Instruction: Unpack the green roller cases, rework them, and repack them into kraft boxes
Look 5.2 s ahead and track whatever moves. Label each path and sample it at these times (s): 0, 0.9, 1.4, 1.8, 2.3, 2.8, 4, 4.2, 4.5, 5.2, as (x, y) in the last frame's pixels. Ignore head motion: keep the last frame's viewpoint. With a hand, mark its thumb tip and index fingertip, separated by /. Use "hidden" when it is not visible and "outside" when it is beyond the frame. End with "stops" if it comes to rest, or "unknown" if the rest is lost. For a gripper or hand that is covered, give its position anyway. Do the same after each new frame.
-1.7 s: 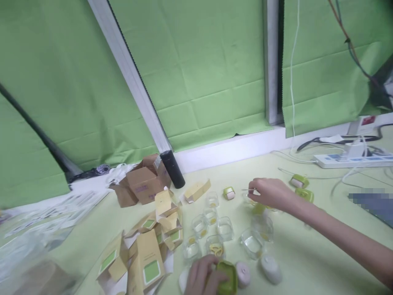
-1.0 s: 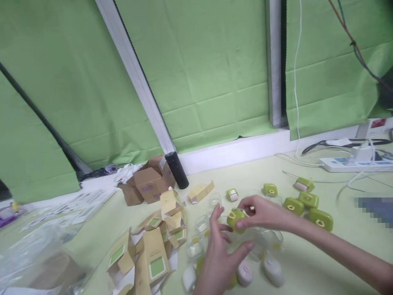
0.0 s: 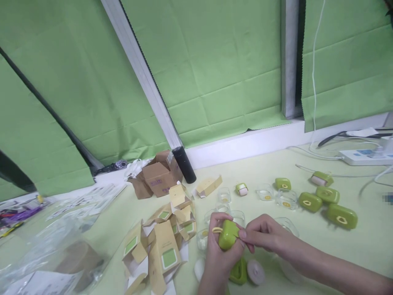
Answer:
thin white pry tool: (238, 237) (259, 195) (243, 220) (245, 227) (243, 224) (240, 221) hidden hidden (242, 212) (239, 236)
small green roller case: (228, 234) (215, 221) (232, 224) (235, 221) (200, 216) (230, 221) (257, 249) (257, 252) (258, 257) (258, 257)
small green roller case: (241, 189) (241, 189) (241, 189) (241, 189) (241, 189) (241, 189) (241, 189) (239, 189) (226, 212) (222, 225)
pale pink roller: (244, 217) (257, 198) (258, 202) (259, 205) (260, 210) stops
pale pink roller: (243, 192) (243, 192) (243, 192) (243, 192) (243, 192) (243, 192) (243, 192) (241, 198) (239, 207) (231, 234)
left hand: (244, 234)/(229, 222) (210, 213)/(207, 203) (226, 217)/(233, 214) (232, 223)/(234, 211) (201, 211)/(199, 204) (224, 217)/(228, 207) (274, 257)/(269, 240) (272, 259)/(259, 224) (227, 214)/(219, 201) (222, 223)/(222, 214)
right hand: (236, 234)/(256, 259) (255, 202)/(264, 204) (243, 219)/(250, 225) (237, 224)/(250, 229) (232, 228)/(242, 231) (234, 219)/(244, 222) (241, 181)/(241, 177) (236, 186)/(236, 181) (229, 215)/(226, 203) (232, 223)/(249, 248)

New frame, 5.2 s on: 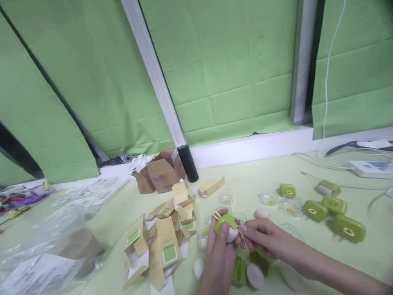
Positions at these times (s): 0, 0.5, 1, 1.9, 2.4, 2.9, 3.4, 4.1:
thin white pry tool: (242, 237) (243, 232) (245, 230) (236, 223) (240, 225) (243, 228) hidden hidden
small green roller case: (226, 225) (229, 229) (226, 226) (223, 221) (235, 221) (204, 214) (250, 219) (323, 240)
pale pink roller: (232, 234) (232, 238) (237, 226) hidden hidden hidden hidden (250, 219)
left hand: (225, 222)/(225, 214) (242, 234)/(229, 219) unknown
right hand: (235, 223)/(251, 249) (240, 229)/(258, 257) (235, 238)/(239, 227) (240, 222)/(244, 230) (237, 227)/(251, 229) (231, 231)/(245, 229) (245, 229)/(243, 216) (349, 257)/(338, 243)

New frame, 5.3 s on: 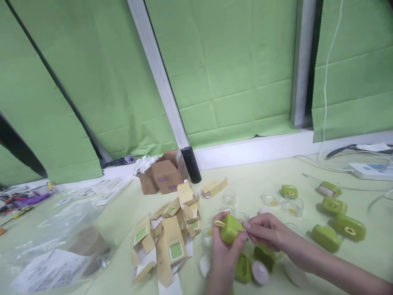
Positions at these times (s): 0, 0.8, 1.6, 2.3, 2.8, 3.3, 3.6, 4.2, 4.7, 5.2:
thin white pry tool: (245, 229) (264, 204) (242, 226) (251, 226) (280, 201) (303, 180) (312, 175) (266, 188) (246, 230) (256, 237)
small green roller case: (231, 229) (214, 219) (241, 225) (240, 224) (214, 217) (265, 204) (293, 210) (301, 222) stops
small green roller case: (334, 206) (334, 206) (334, 206) (334, 206) (334, 206) (334, 206) (325, 203) (240, 205) (231, 216) (238, 223)
pale pink roller: hidden (265, 202) (246, 200) stops
pale pink roller: hidden hidden hidden hidden hidden hidden hidden (243, 212) (237, 224) (245, 216)
left hand: (242, 230)/(226, 216) (217, 215)/(203, 205) (236, 222)/(242, 217) (238, 225)/(245, 224) (212, 214)/(202, 205) (270, 207)/(265, 201) (302, 216)/(299, 206) (236, 199)/(239, 200) (232, 214)/(232, 211) (252, 229)/(235, 213)
right hand: (240, 227)/(257, 248) (262, 204)/(265, 203) (249, 227)/(256, 235) (244, 227)/(260, 231) (235, 233)/(245, 229) (296, 182)/(304, 187) (322, 195)/(327, 194) (265, 193)/(265, 206) (242, 221)/(251, 241) (251, 226)/(267, 251)

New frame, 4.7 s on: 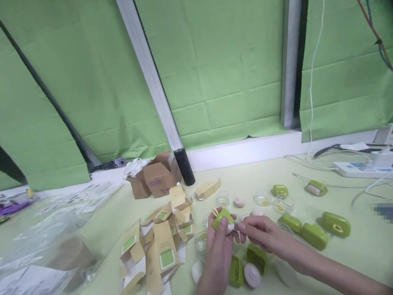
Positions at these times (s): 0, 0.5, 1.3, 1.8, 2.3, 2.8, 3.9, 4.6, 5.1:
thin white pry tool: (238, 234) (247, 241) (247, 203) (236, 216) (241, 218) (245, 220) (266, 205) (240, 233) (247, 244)
small green roller case: (223, 220) (230, 226) (211, 215) (226, 220) (229, 219) (217, 203) hidden (250, 200) (250, 200)
small green roller case: (317, 188) (317, 188) (317, 188) (317, 188) (317, 188) (317, 188) (257, 206) (224, 226) (231, 231)
pale pink roller: (229, 228) (237, 219) (246, 208) hidden hidden hidden hidden (243, 209) (243, 209)
pale pink roller: (313, 190) (313, 190) (313, 190) (313, 190) (313, 190) (313, 190) (258, 216) (231, 235) hidden
left hand: (224, 218)/(225, 214) (244, 232)/(227, 216) (208, 211)/(201, 202) (223, 215)/(229, 218) (222, 215)/(214, 205) (218, 202)/(215, 197) (248, 196)/(245, 193) (229, 224)/(223, 218) (240, 234)/(227, 222)
right hand: (234, 224)/(243, 245) (242, 229)/(258, 255) (244, 208)/(244, 202) (235, 217)/(244, 227) (230, 221)/(246, 229) (242, 228)/(248, 230) (259, 215)/(249, 195) (239, 227)/(260, 255) (245, 231)/(268, 252)

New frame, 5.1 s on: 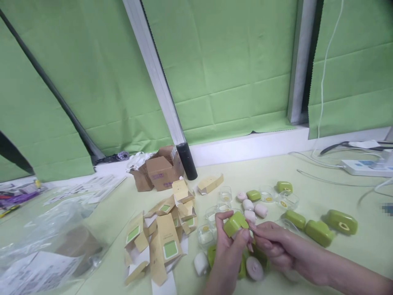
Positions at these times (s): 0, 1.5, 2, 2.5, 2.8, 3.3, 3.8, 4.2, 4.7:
thin white pry tool: (251, 238) hidden hidden hidden hidden (267, 179) (277, 172) (247, 196) (240, 226)
small green roller case: (235, 225) (247, 211) (237, 218) (233, 217) (216, 213) (244, 195) (277, 209) stops
small green roller case: (284, 188) (284, 188) (284, 188) (284, 188) (284, 188) (280, 181) (277, 176) (222, 203) (225, 219)
pale pink roller: hidden hidden hidden hidden hidden hidden hidden (228, 212) (234, 226)
small yellow hanging loop: hidden hidden hidden hidden hidden hidden hidden (215, 196) (215, 211)
left hand: (244, 228)/(230, 216) (246, 218)/(240, 202) (231, 214)/(239, 216) (229, 214)/(225, 200) (207, 208)/(211, 198) (250, 199)/(243, 187) (284, 204)/(268, 180) (227, 195)/(227, 195) (236, 219)/(225, 207)
right hand: (249, 225)/(272, 247) (247, 219)/(257, 225) (240, 215)/(253, 228) (232, 218)/(253, 229) (226, 220)/(251, 230) (265, 184)/(265, 184) (271, 175)/(275, 177) (246, 192)/(251, 211) (236, 217)/(251, 240)

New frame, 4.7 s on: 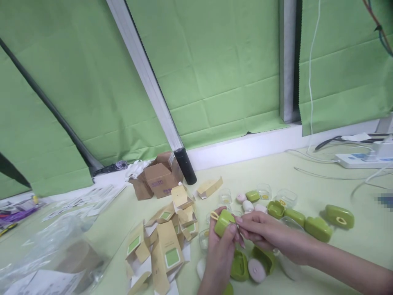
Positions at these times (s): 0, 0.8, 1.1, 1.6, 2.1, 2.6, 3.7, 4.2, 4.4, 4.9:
thin white pry tool: (238, 229) (248, 205) (247, 211) (246, 222) (240, 225) (247, 221) hidden hidden hidden hidden
small green roller case: (224, 223) (210, 216) (222, 218) (239, 221) (233, 221) (239, 223) (238, 222) (200, 213) (215, 208) (220, 211)
pale pink roller: (233, 229) (246, 209) (247, 207) (250, 205) (250, 205) (250, 205) (250, 205) (250, 205) (250, 205) hidden
small yellow hanging loop: (214, 216) hidden hidden hidden hidden hidden hidden hidden (247, 227) (230, 238)
left hand: (234, 223)/(224, 211) (209, 210)/(199, 202) (216, 211)/(224, 204) (234, 220)/(233, 206) (226, 217)/(228, 205) (231, 220)/(232, 207) (232, 220)/(233, 207) (199, 209)/(197, 201) (213, 205)/(213, 198) (214, 203)/(214, 196)
right hand: (234, 220)/(250, 243) (242, 214)/(252, 217) (242, 212)/(247, 217) (240, 221)/(250, 226) (237, 218)/(248, 235) (234, 224)/(254, 231) (235, 221)/(251, 226) (237, 237)/(243, 232) (249, 225)/(253, 225) (235, 234)/(243, 228)

